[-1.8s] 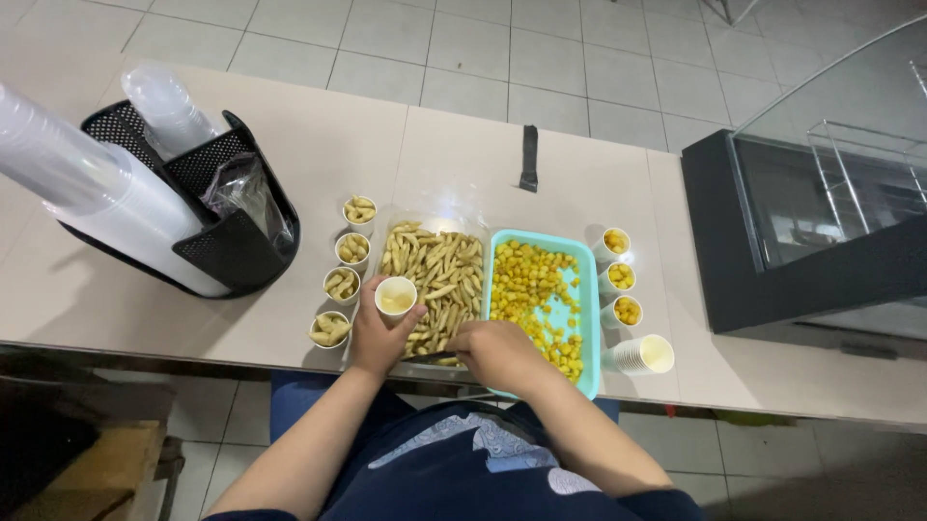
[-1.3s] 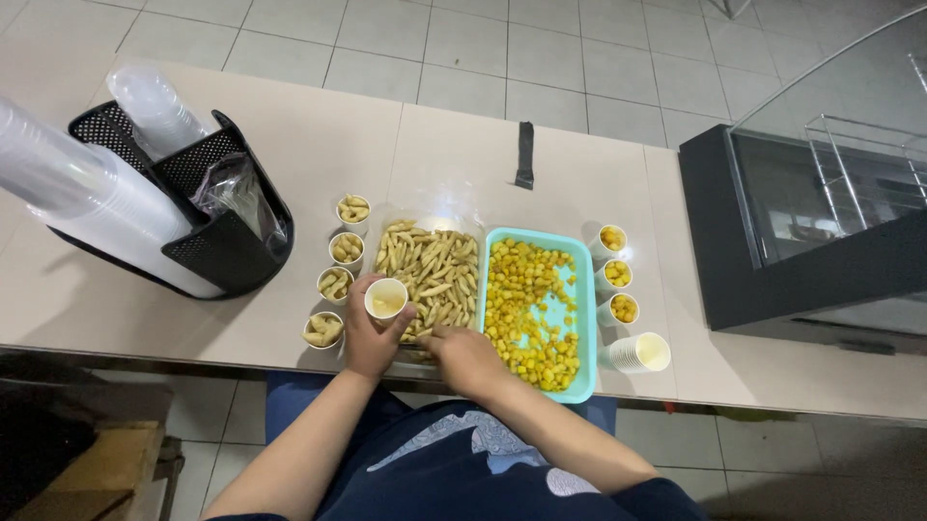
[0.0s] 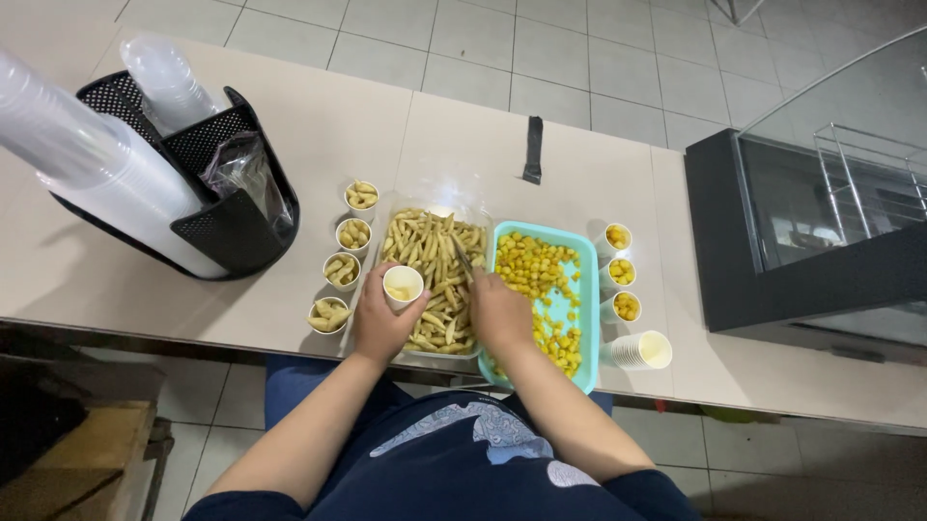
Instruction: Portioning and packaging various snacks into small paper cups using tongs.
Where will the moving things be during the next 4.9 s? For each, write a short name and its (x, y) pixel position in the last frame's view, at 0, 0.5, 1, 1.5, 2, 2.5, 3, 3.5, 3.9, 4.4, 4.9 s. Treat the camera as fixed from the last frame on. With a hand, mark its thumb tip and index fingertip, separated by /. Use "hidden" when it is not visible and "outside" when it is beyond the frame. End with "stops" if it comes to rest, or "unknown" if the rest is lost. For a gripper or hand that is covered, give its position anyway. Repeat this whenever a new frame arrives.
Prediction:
metal tongs: (466, 266) (455, 302) (466, 250) (452, 314) (462, 342) (474, 341) (444, 338) (448, 314) (457, 266) (455, 278) (475, 288)
right hand: (477, 289)/(478, 274) (467, 322)/(459, 307) (478, 264)/(477, 262) (466, 328)/(464, 322) (486, 349)/(475, 338) (495, 343)/(483, 333) (458, 349)/(447, 335) (464, 332)/(455, 316) (474, 289)/(471, 270) (468, 303)/(464, 284) (478, 306)/(493, 286)

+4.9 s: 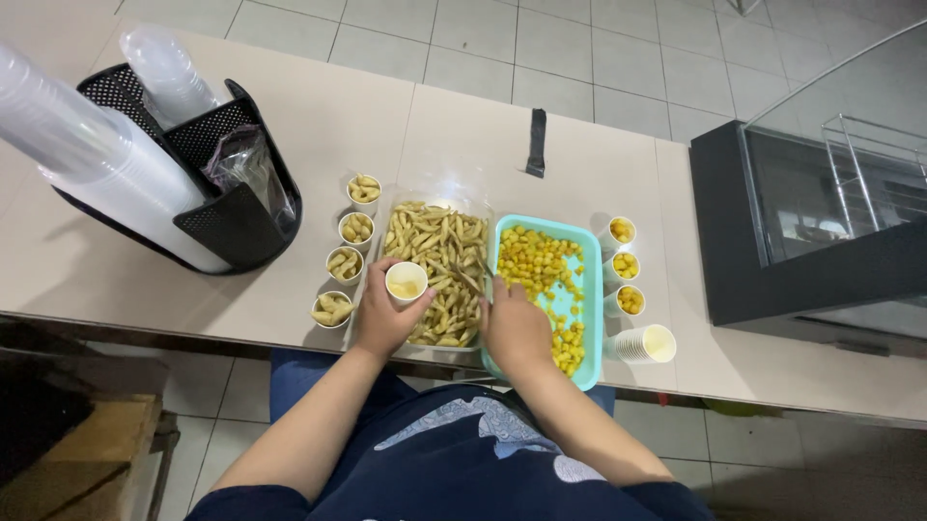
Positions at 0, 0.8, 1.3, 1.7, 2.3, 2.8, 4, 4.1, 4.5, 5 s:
metal tongs: (479, 284) (469, 270) (480, 277) (437, 332) (442, 310) (456, 276) (457, 325) (474, 298) (486, 229) (460, 271)
right hand: (483, 301)/(497, 282) (493, 301)/(493, 280) (500, 300)/(500, 283) (451, 341)/(445, 332) (450, 327)/(446, 311) (477, 303)/(474, 287) (469, 344)/(463, 328) (486, 316)/(484, 305) (495, 245)/(499, 240) (473, 287)/(473, 280)

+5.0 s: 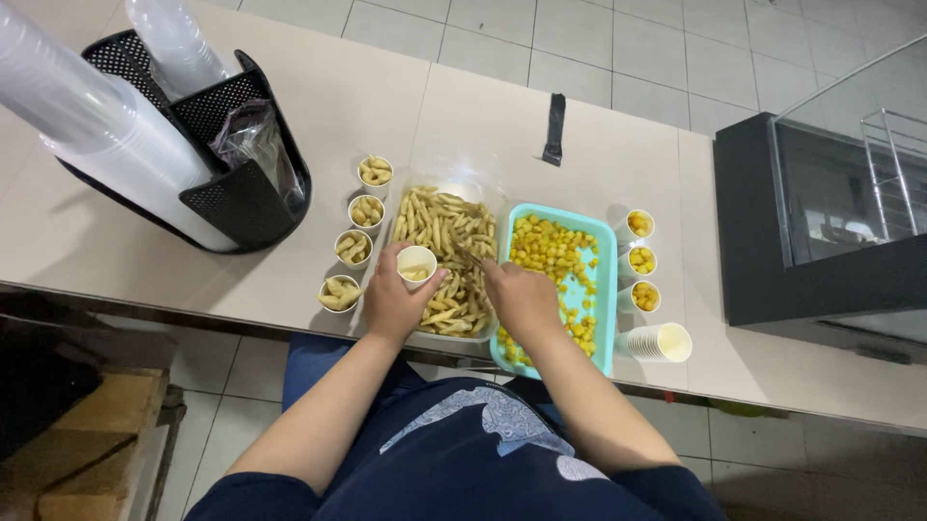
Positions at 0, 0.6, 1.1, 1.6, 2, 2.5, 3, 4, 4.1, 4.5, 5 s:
metal tongs: (475, 262) (496, 285) (487, 271) (488, 277) (505, 288) (447, 326) (454, 308) (493, 245) (484, 249) (458, 305) (471, 328)
left hand: (444, 272)/(405, 245) (443, 272)/(404, 246) (446, 275)/(409, 248) (452, 281)/(419, 249) (449, 279)/(415, 246) (444, 274)/(403, 242) (432, 267)/(385, 238) (432, 274)/(402, 242) stops
right hand: (488, 278)/(488, 271) (507, 303)/(508, 287) (495, 285)/(497, 275) (507, 302)/(510, 278) (520, 307)/(523, 289) (462, 334)/(456, 324) (463, 320)/(453, 301) (501, 265)/(502, 253) (497, 272)/(497, 265) (468, 320)/(471, 315) (487, 337)/(479, 321)

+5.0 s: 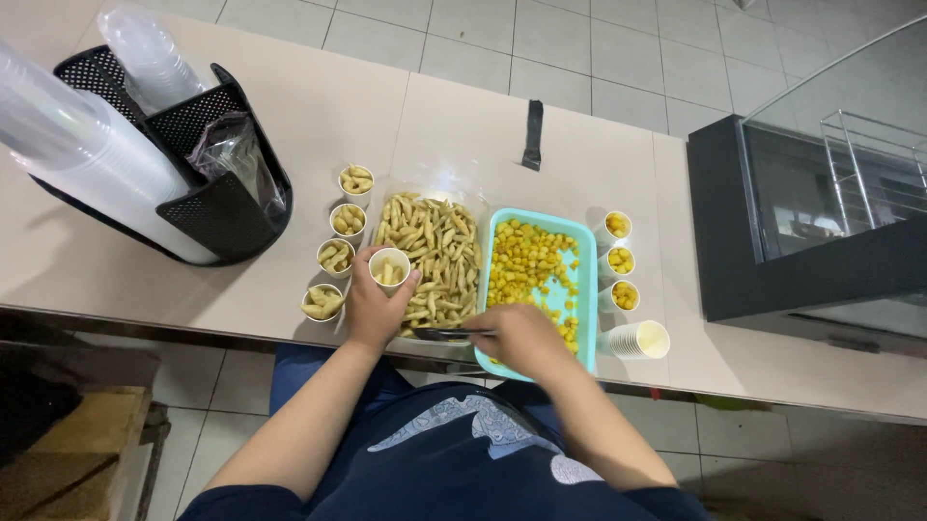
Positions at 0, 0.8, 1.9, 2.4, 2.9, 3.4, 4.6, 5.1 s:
metal tongs: (456, 333) (484, 268) (472, 249) (468, 249) (470, 264) (461, 276) (422, 328) (431, 305)
right hand: (473, 341)/(465, 326) (494, 286)/(496, 273) (487, 262)/(489, 258) (479, 262)/(484, 261) (491, 289)/(494, 281) (484, 298)/(485, 287) (437, 336)/(427, 325) (447, 325)/(434, 300)

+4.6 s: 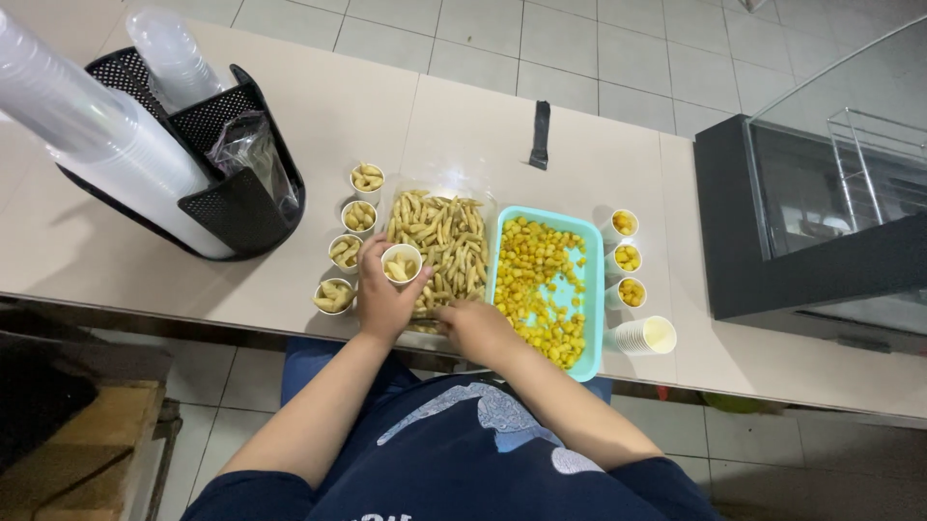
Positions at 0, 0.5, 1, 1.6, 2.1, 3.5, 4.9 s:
metal tongs: (430, 320) (439, 297) (473, 247) (461, 254) (483, 295) (467, 248) (497, 251)
right hand: (445, 328)/(435, 317) (455, 317)/(442, 292) (484, 269)/(486, 253) (474, 274)/(475, 271) (498, 306)/(499, 295) (477, 266)/(478, 253) (506, 266)/(508, 257)

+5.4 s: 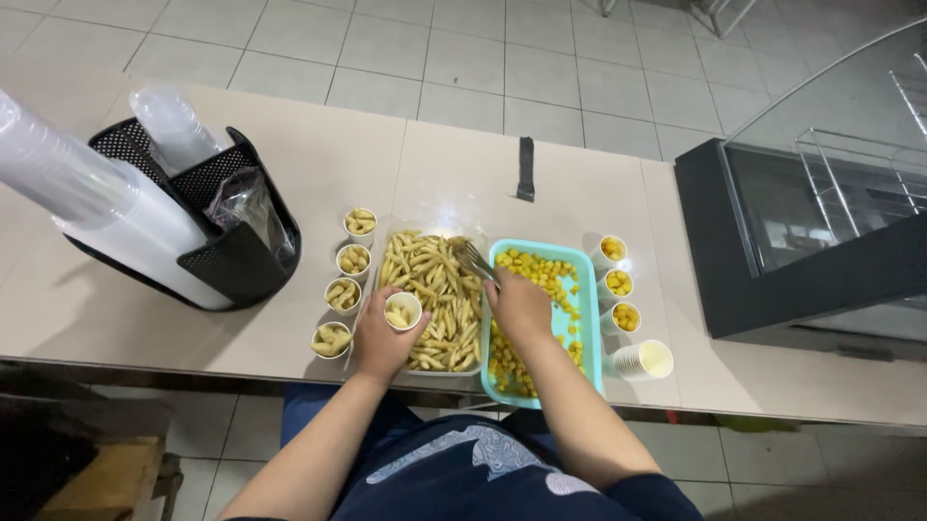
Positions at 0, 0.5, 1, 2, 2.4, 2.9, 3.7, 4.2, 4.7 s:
metal tongs: (481, 266) (460, 302) (476, 276) (478, 270) (489, 278) (485, 302) (481, 312) (469, 315) (502, 300)
left hand: (426, 315)/(395, 293) (424, 312)/(391, 290) (423, 312)/(391, 291) (424, 312)/(394, 291) (426, 315)/(397, 293) (426, 314)/(395, 293) (427, 317)/(397, 294) (444, 318)/(418, 285) (436, 309)/(405, 285)
right hand: (486, 283)/(496, 282) (473, 320)/(476, 316) (485, 297)/(492, 288) (486, 289)/(491, 276) (511, 298)/(507, 289) (495, 318)/(499, 304) (495, 328)/(496, 314) (492, 337)/(490, 319) (515, 322)/(519, 300)

